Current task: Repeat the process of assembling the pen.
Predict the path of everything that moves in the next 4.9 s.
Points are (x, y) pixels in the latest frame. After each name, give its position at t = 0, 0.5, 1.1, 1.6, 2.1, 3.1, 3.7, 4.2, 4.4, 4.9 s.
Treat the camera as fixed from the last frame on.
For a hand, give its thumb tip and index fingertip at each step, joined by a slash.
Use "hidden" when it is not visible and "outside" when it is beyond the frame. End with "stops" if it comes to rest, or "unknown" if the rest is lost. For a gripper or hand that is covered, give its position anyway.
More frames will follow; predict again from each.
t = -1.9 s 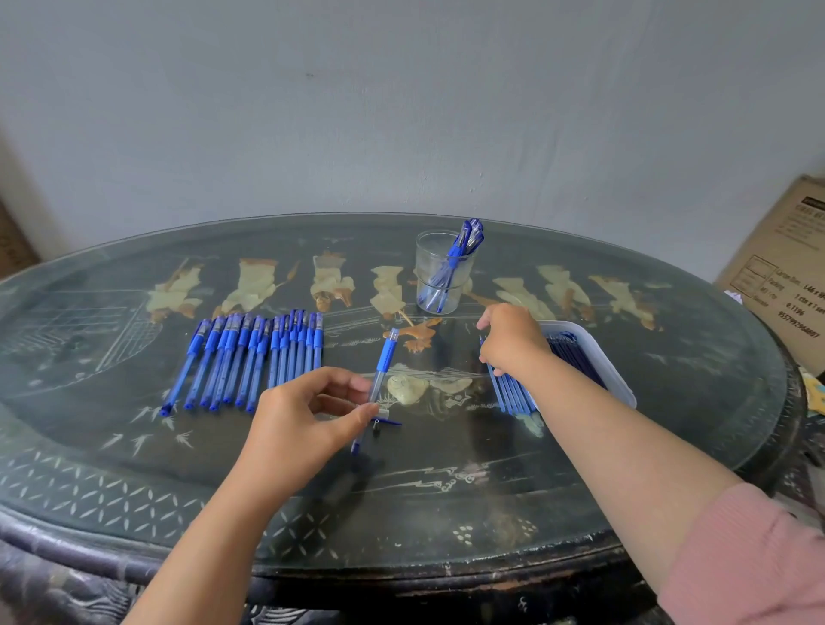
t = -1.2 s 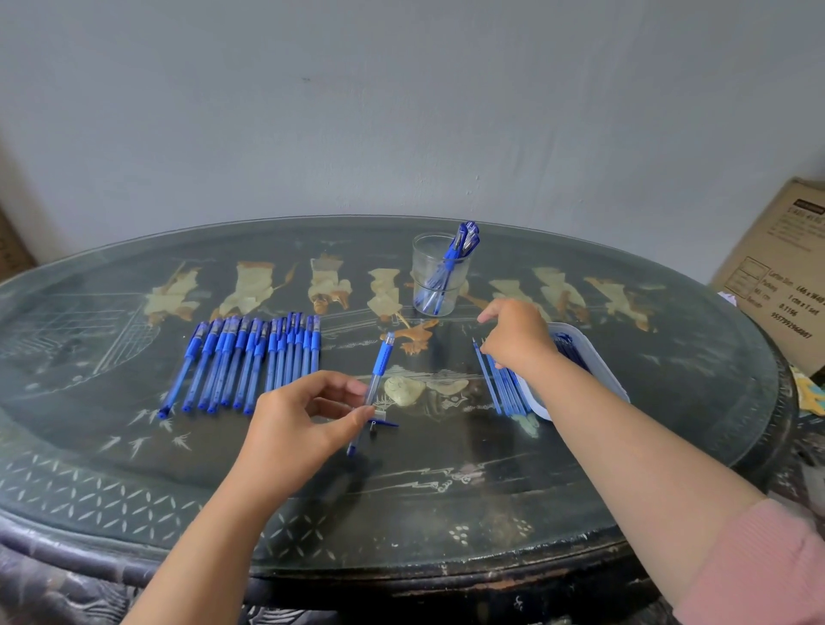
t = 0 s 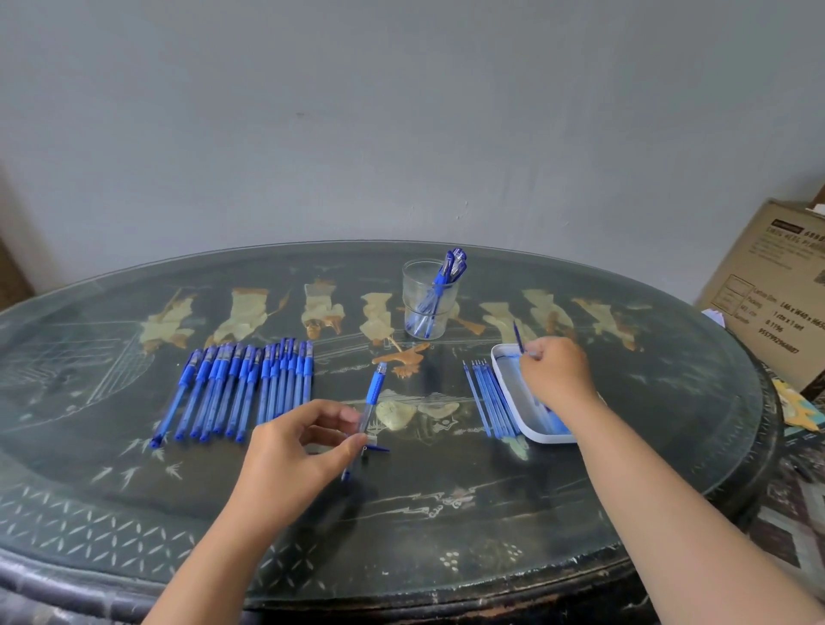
clear pen with blue grip: (365, 420) (360, 414) (350, 410) (339, 407) (339, 411) (351, 417) stops
dark blue ink refill: (521, 344) (411, 322) (368, 338) hidden hidden hidden hidden hidden hidden hidden
small silver pen tip cone: (365, 454) (365, 454) (365, 454) (365, 454) (368, 407) (373, 363) (379, 370) (380, 365) stops
left hand: (364, 448)/(360, 430) (359, 445)/(355, 428) (350, 435)/(345, 418) (340, 435)/(333, 420) (338, 440)/(334, 424) (345, 447)/(344, 430) (355, 447)/(355, 429) (357, 442)/(359, 421) stops
right hand: (538, 364)/(525, 379) (416, 313)/(408, 309) (363, 355)/(356, 357) (366, 423)/(365, 416) (370, 409)/(367, 411) (374, 369)/(365, 359) (377, 370)/(373, 366) (384, 363)/(373, 346) (383, 368)/(374, 370) (370, 372)/(376, 374)

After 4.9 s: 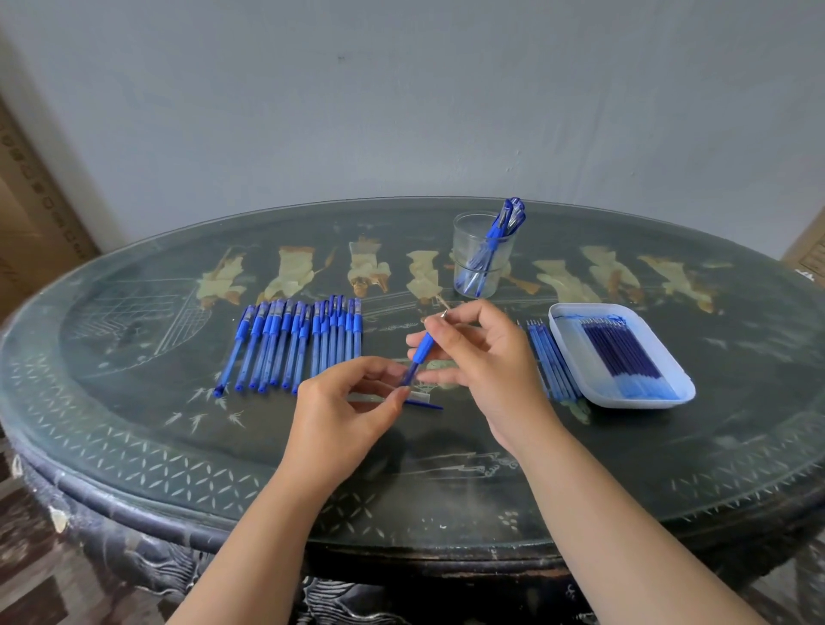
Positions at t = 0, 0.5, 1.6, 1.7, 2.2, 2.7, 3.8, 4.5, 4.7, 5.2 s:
clear pen with blue grip: (411, 371) (406, 370) (413, 383) (415, 381) (414, 376) (416, 370) (494, 228) (486, 240) hidden hidden
clear pen cap with blue clip: (423, 401) (423, 401) (461, 304) (456, 312) (443, 322) (444, 318) (502, 181) (504, 204) hidden hidden
small silver pen tip cone: (441, 317) (430, 321) (443, 336) (443, 335) hidden hidden hidden hidden hidden hidden
left hand: (408, 398)/(411, 375) (403, 399)/(404, 376) (407, 407)/(409, 390) (407, 406)/(410, 391) (404, 404)/(406, 388) (406, 398)/(407, 381) (355, 353)/(354, 341) (352, 353)/(351, 340) (338, 350)/(336, 335) (314, 350)/(310, 336)
right hand: (427, 327)/(432, 329) (430, 322)/(427, 329) (465, 304)/(461, 294) (456, 312)/(455, 299) (437, 328)/(438, 315) (436, 330)/(436, 307) (502, 192)/(509, 173) (514, 217)/(501, 201) (428, 290)/(417, 284) (360, 337)/(373, 342)

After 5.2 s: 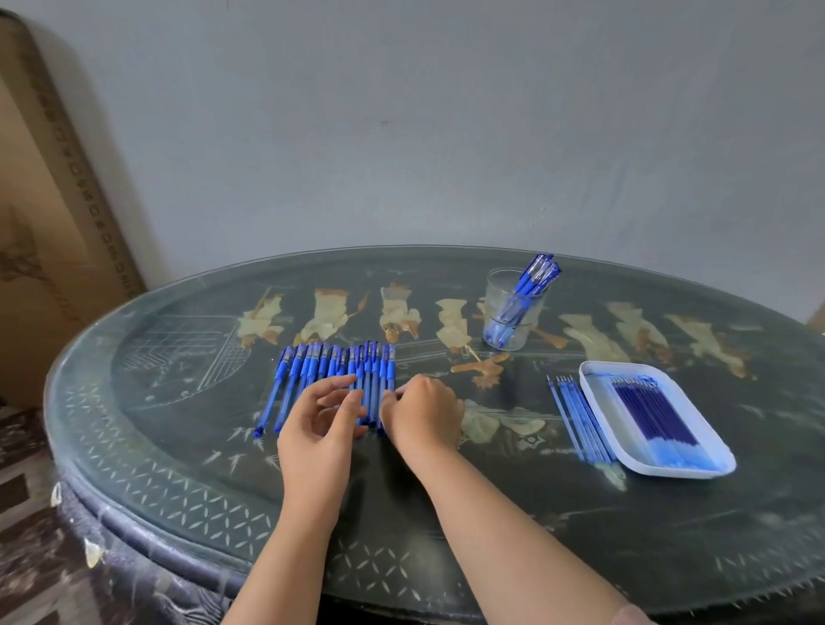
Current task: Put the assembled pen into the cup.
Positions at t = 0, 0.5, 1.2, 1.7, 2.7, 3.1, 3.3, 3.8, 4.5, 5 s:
clear pen with blue grip: (391, 381) (416, 376) (500, 451) (492, 457) (488, 457) (484, 459) (486, 461) (489, 459) (507, 436) (502, 441)
clear pen cap with blue clip: (392, 354) (404, 342) (443, 442) (447, 449) (453, 454) (454, 456) (456, 457) (459, 458) (454, 452) (466, 459)
left hand: (355, 398)/(353, 384) (358, 397)/(355, 385) (433, 445)/(440, 436) (449, 465)/(456, 444) (442, 452)/(453, 453) (444, 450)/(450, 461) (442, 444)/(449, 467) (441, 443)/(444, 473) (436, 442)/(443, 450) (456, 469)/(458, 439)
right hand: (394, 385)/(405, 390) (419, 385)/(419, 393) (482, 454)/(476, 433) (483, 453)/(467, 441) (494, 459)/(466, 436) (500, 464)/(462, 438) (506, 465)/(467, 440) (506, 464)/(469, 439) (517, 451)/(495, 432) (509, 448)/(488, 431)

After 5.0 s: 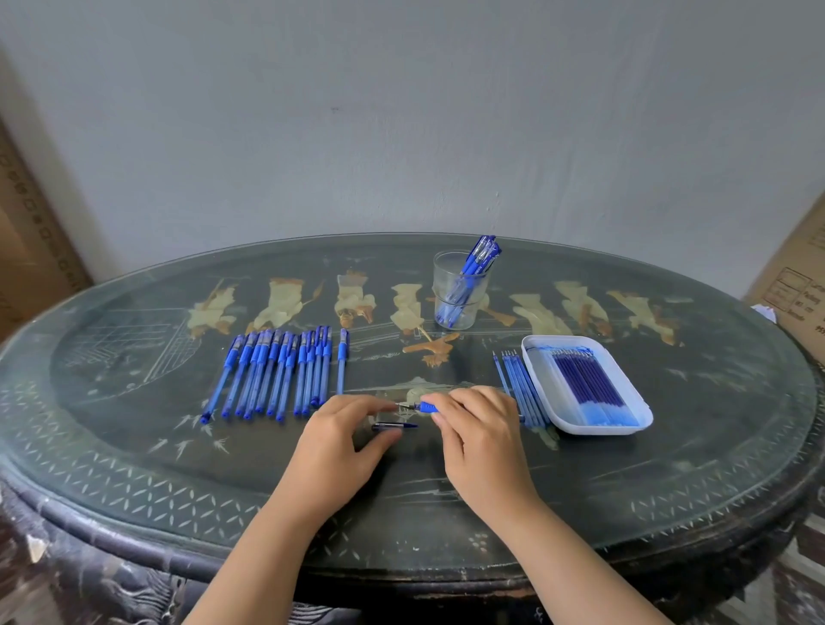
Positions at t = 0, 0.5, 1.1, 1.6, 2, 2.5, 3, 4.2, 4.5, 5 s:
clear pen with blue grip: (434, 408) (422, 419) (423, 415) (422, 416) (423, 415) (435, 402) (437, 401) (418, 396) stops
pale blue ink refill: hidden hidden hidden hidden hidden hidden hidden (428, 331) (445, 336) (469, 314)
small silver pen tip cone: (407, 406) (396, 415) (398, 411) (394, 412) (390, 409) (368, 407) hidden hidden hidden hidden
left hand: (398, 440)/(400, 412) (394, 410)/(391, 429) (393, 412)/(391, 416) (401, 424)/(397, 401) (386, 407)/(386, 413) (365, 420)/(369, 413) (394, 444)/(392, 425) (414, 432)/(411, 416) (406, 435)/(406, 419) (403, 439)/(403, 422)
right hand: (449, 417)/(429, 403) (432, 420)/(417, 416) (434, 420)/(418, 408) (433, 420)/(417, 408) (432, 418)/(416, 406) (453, 410)/(433, 397) (451, 412)/(433, 395) (425, 366)/(419, 352) (440, 341)/(435, 339) (471, 316)/(476, 284)

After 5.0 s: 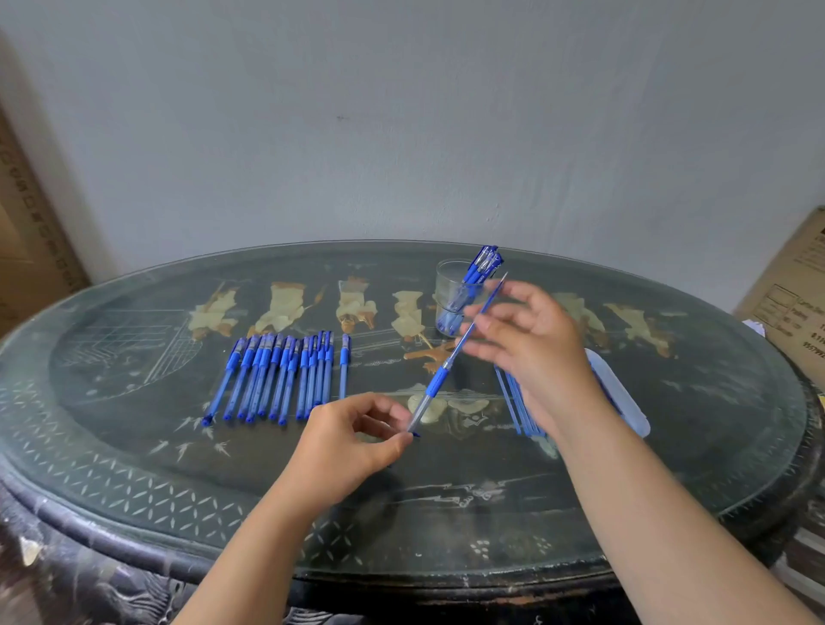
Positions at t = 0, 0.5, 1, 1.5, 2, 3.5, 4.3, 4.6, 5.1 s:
clear pen with blue grip: (423, 406) (375, 375) (374, 382) (375, 382) (379, 382) (381, 383) (396, 401) (398, 402) (376, 394)
pale blue ink refill: (474, 322) (496, 363) (501, 390) (513, 404) hidden hidden hidden hidden hidden
dark blue ink refill: hidden hidden hidden hidden hidden (558, 365) (446, 310) (449, 302) hidden
left hand: (407, 445)/(407, 428) (372, 407)/(369, 393) (372, 411)/(368, 399) (372, 411)/(368, 399) (375, 415)/(371, 400) (377, 419)/(373, 404) (387, 433)/(388, 417) (387, 434)/(389, 417) (372, 426)/(369, 412)
right hand: (477, 324)/(482, 293) (493, 364)/(495, 334) (498, 385)/(490, 353) (514, 385)/(498, 356) (504, 376)/(496, 363) (569, 386)/(560, 389) (437, 325)/(439, 315) (438, 326)/(442, 314) (406, 389)/(403, 380)

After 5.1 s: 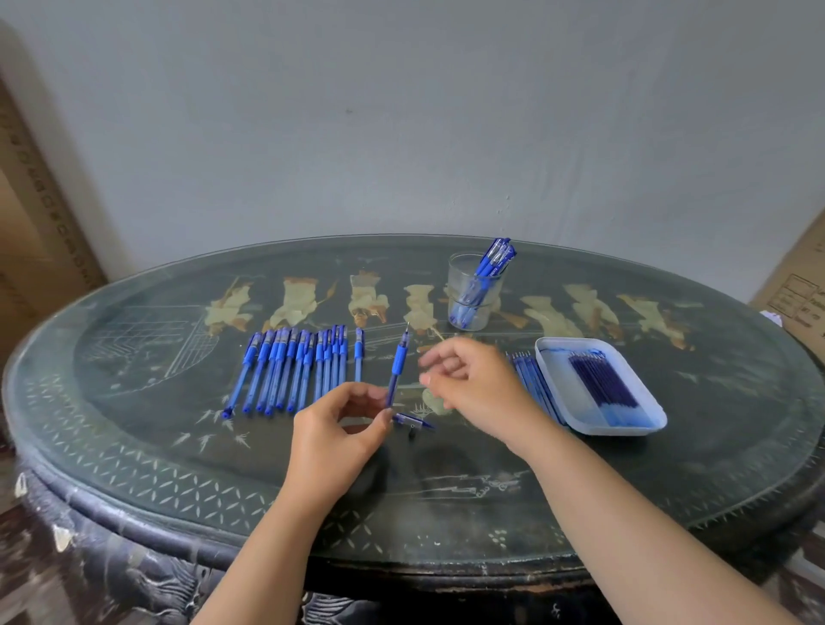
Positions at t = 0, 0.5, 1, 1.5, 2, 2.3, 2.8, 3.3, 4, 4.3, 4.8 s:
clear pen cap with blue clip: (412, 420) (412, 420) (412, 420) (412, 420) (412, 420) (412, 420) (412, 420) (412, 420) (402, 418) (438, 358) (425, 322)
small silver pen tip cone: (411, 433) (412, 423) (428, 336) (422, 345) (423, 341) (421, 341) (419, 344) (418, 343) (403, 335) (406, 337) (411, 340)
right hand: (422, 381)/(419, 373) (411, 426)/(408, 424) (429, 339)/(427, 332) (409, 341)/(422, 346) (410, 350)/(411, 349) (413, 352)/(414, 350) (410, 342)/(417, 332) (418, 349)/(406, 346) (405, 420)/(401, 407) (438, 372)/(432, 362) (422, 327)/(423, 315)

